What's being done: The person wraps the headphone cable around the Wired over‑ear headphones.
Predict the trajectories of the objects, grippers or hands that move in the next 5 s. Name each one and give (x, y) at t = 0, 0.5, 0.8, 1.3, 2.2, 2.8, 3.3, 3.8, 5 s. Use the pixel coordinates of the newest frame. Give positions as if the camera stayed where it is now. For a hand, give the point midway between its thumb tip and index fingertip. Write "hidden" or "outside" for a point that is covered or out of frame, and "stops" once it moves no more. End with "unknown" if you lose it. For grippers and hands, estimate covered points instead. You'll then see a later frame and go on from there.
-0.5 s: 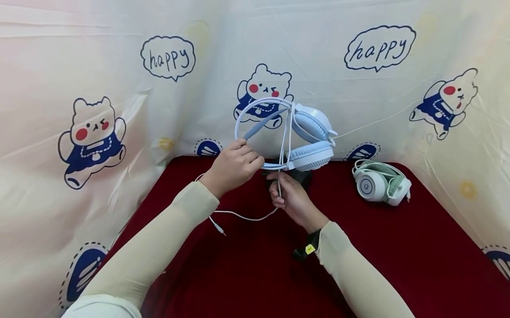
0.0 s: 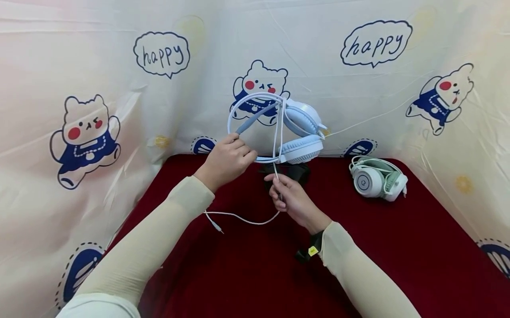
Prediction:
light blue wired over-ear headphones: (280, 129) (273, 128) (269, 133) (269, 142) (266, 165) (268, 182) (273, 188) (276, 193) (289, 182)
left hand: (245, 153) (240, 152) (236, 155) (234, 160) (227, 179) (226, 191) (230, 197) (233, 203) (243, 196)
right hand: (262, 179) (260, 195) (264, 197) (278, 184) (308, 144) (308, 142) (310, 138) (309, 136) (295, 138)

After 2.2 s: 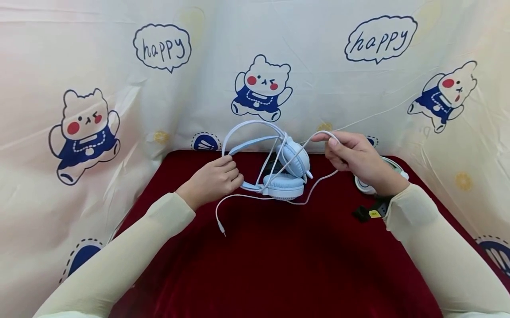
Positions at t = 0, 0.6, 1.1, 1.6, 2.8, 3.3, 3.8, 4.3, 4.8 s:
light blue wired over-ear headphones: (269, 163) (272, 180) (277, 186) (280, 190) (293, 180) (294, 158) (296, 141) (293, 135) (292, 128)
left hand: (230, 176) (229, 188) (233, 194) (236, 200) (247, 193) (254, 179) (258, 166) (257, 160) (256, 154)
right hand: (313, 141) (313, 140) (315, 136) (314, 133) (298, 135) (288, 139) (280, 147) (272, 156) (271, 165)

